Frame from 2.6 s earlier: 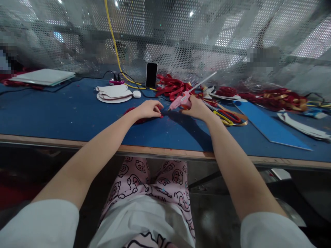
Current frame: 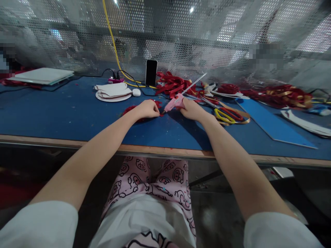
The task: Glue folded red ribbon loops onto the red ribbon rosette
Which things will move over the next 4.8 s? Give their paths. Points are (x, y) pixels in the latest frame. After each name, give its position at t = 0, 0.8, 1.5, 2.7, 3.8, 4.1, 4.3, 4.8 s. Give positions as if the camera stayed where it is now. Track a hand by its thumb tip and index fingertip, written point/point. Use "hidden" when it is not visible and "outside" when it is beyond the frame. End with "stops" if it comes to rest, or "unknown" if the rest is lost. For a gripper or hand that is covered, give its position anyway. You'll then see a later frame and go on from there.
pink hot glue gun: (175, 103) (175, 101) (180, 94) (174, 106) stops
small folded red ribbon loop: (160, 114) (161, 115) (162, 114) (171, 102) (171, 103) (172, 101) stops
left hand: (157, 116)/(158, 117) (158, 116)/(153, 118) (161, 114)/(154, 117) (167, 104)/(166, 105) (174, 108)/(171, 107) (173, 105)/(170, 103) (173, 104)/(171, 102) (173, 103)/(171, 101)
right hand: (180, 110)/(180, 105) (179, 109)/(180, 104) (181, 102)/(185, 96) (173, 104)/(173, 100) stops

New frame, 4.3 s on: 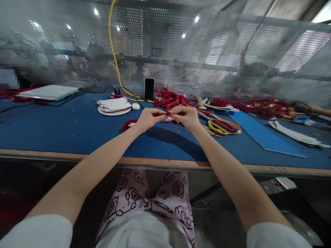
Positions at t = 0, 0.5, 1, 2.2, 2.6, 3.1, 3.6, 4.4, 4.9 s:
left hand: (169, 117)/(167, 115) (169, 116)/(167, 114) (169, 116)/(167, 113) (168, 113)/(165, 113) (168, 113)/(165, 113) (168, 114)/(165, 114) (166, 117)/(166, 116) (165, 122)/(164, 122) (165, 122)/(163, 105)
right hand: (170, 115)/(171, 114) (170, 116)/(171, 114) (169, 114)/(171, 114) (169, 116)/(168, 111) (168, 116)/(168, 112) (168, 115)/(167, 115) (167, 116)/(167, 117) (166, 120)/(164, 119) (165, 121)/(162, 119)

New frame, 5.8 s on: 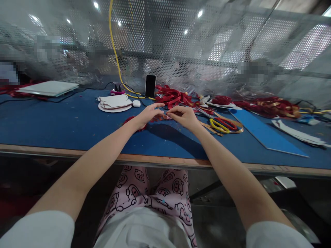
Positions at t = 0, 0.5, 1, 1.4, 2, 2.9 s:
left hand: (164, 113)/(165, 106) (167, 113)/(166, 114) (167, 112)/(166, 116) stops

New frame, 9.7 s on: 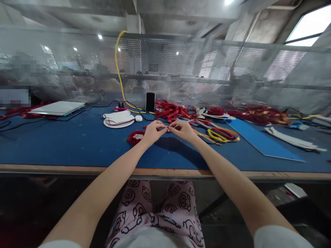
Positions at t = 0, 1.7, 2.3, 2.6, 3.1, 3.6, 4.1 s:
scissors with yellow and red handles: (217, 134) (217, 134) (217, 134) (213, 135) (218, 113) (180, 122) (171, 128)
small folded red ribbon loop: (168, 127) (169, 124) (164, 122) (164, 123) (164, 122) (162, 117) (158, 118)
left hand: (167, 130)/(167, 129) (168, 127)/(166, 127) (167, 122)/(164, 124) (167, 121)/(165, 125) (164, 122)/(164, 124) (157, 117)/(158, 116) (155, 116)/(155, 115)
right hand: (169, 128)/(169, 130) (172, 122)/(170, 126) (202, 120)/(203, 122) (205, 130)/(211, 129) (209, 115)/(227, 107) (174, 123)/(176, 115) (167, 132)/(168, 122)

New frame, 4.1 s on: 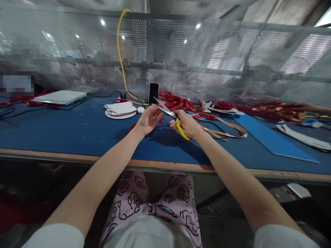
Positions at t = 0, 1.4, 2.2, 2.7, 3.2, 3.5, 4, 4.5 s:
scissors with yellow and red handles: (175, 118) (177, 119) (177, 118) (177, 119) (176, 119) (177, 120) (177, 119) (194, 109)
right hand: (170, 125)/(171, 114) (169, 126)/(171, 117) (168, 128)/(171, 116) (167, 130)/(170, 116) (166, 129)/(171, 117) (167, 129)/(172, 118) (165, 128)/(171, 119) (179, 114)/(187, 110)

